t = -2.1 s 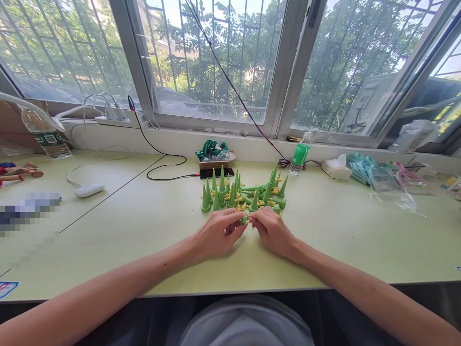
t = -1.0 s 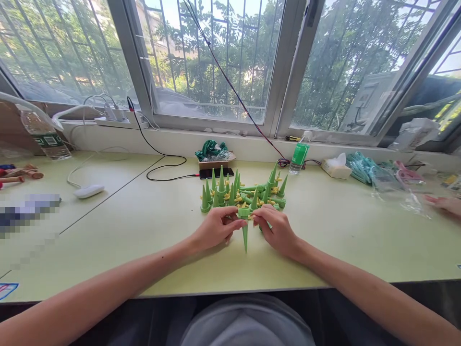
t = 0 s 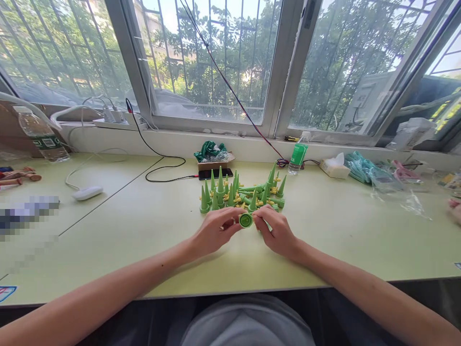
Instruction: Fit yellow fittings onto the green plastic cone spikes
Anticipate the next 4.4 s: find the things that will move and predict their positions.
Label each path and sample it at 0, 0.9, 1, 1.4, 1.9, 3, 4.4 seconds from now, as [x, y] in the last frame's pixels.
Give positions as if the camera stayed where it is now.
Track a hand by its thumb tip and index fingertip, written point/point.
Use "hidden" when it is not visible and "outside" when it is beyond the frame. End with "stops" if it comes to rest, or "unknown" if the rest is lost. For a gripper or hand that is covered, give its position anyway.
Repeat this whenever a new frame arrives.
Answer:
left hand: [243, 223]/[246, 218] [245, 218]/[242, 239] [247, 223]/[244, 236] [246, 227]/[240, 234] [242, 210]/[236, 234] [249, 229]/[236, 232] [243, 213]/[239, 239]
right hand: [257, 218]/[255, 226] [257, 216]/[252, 222] [256, 216]/[252, 223] [254, 218]/[253, 226] [260, 211]/[258, 218] [257, 218]/[254, 225] [258, 219]/[254, 226]

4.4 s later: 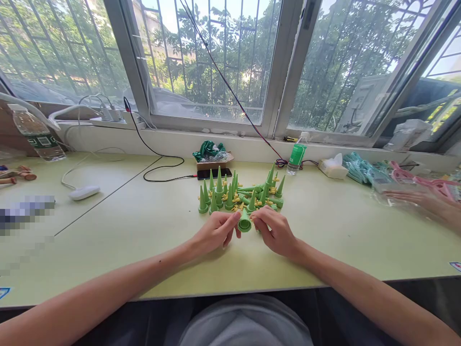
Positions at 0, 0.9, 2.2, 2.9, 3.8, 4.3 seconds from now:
left hand: [241, 213]/[238, 239] [246, 225]/[249, 221] [245, 219]/[238, 235] [247, 231]/[242, 230] [242, 212]/[240, 238] [246, 224]/[239, 236]

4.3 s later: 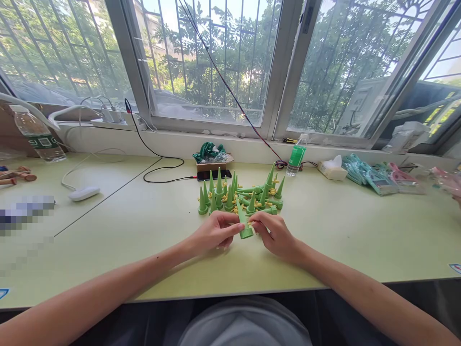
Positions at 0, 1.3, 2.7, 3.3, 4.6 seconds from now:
left hand: [246, 225]/[239, 238] [239, 230]/[254, 226] [247, 237]/[251, 223] [236, 230]/[251, 225] [247, 230]/[239, 234]
right hand: [253, 222]/[251, 229] [253, 224]/[254, 233] [256, 222]/[260, 235] [255, 223]/[259, 236] [255, 223]/[253, 229]

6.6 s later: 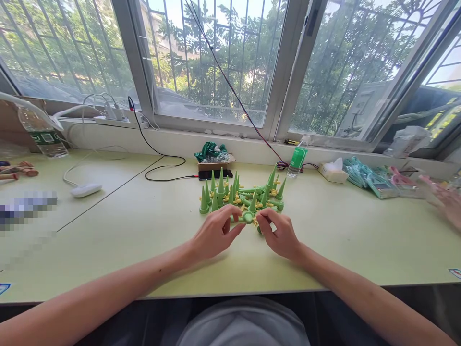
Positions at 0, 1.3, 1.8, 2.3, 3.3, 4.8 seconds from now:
green plastic cone spike: [248, 217] [249, 227] [253, 220] [247, 225] stops
left hand: [243, 223]/[241, 220] [247, 235]/[252, 221] [242, 223]/[246, 217] [243, 218]/[241, 244] [248, 237]/[247, 232] [243, 224]/[250, 219]
right hand: [259, 217]/[259, 225] [259, 221]/[262, 234] [263, 216]/[263, 225] [257, 221]/[256, 229] [255, 223]/[260, 233] [256, 218]/[258, 228]

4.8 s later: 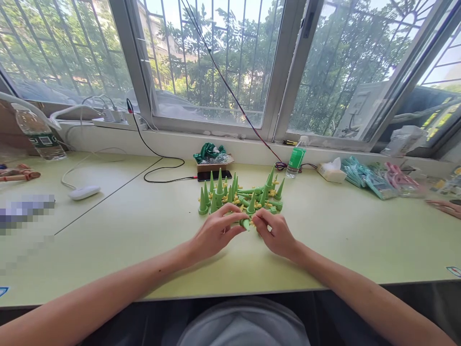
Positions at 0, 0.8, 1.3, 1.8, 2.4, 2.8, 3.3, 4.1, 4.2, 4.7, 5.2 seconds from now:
left hand: [242, 225]/[249, 219] [250, 233]/[245, 239] [249, 230]/[245, 237] [245, 227]/[250, 218] [247, 219]/[244, 241] [249, 227]/[242, 238] [248, 232]/[252, 224] [240, 213]/[240, 232] [242, 214]/[242, 241] [251, 231]/[248, 233] [243, 231]/[252, 221]
right hand: [255, 219]/[258, 228] [253, 225]/[255, 234] [253, 228]/[253, 235] [256, 220]/[258, 229] [257, 222]/[255, 228] [256, 222]/[255, 229] [258, 222]/[257, 232] [261, 217]/[259, 225] [259, 219]/[257, 228] [256, 221]/[256, 231] [255, 219]/[257, 229]

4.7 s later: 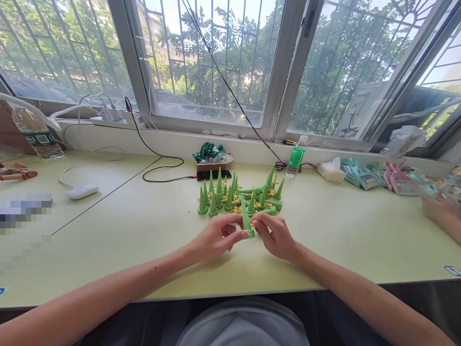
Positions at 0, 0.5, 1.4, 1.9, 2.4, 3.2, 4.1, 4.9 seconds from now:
green plastic cone spike: [246, 223] [246, 224] [246, 226] [246, 228] [247, 225] [244, 220] [239, 218] [234, 219]
small yellow fitting: [252, 223] [253, 222] [251, 224] [250, 225] [252, 225] [249, 225] [247, 221] [242, 221]
left hand: [250, 231]/[248, 233] [243, 231]/[251, 221] [248, 231]/[243, 236] [251, 231]/[246, 238] [248, 230]/[236, 240] [247, 227]/[250, 232] [242, 224]/[238, 225] [240, 225]/[238, 214]
right hand: [256, 221]/[256, 231] [254, 219]/[257, 229] [251, 221]/[256, 233] [251, 227]/[257, 237] [251, 220]/[257, 232] [242, 234]/[251, 236] [254, 216]/[252, 215] [251, 223]/[250, 217]

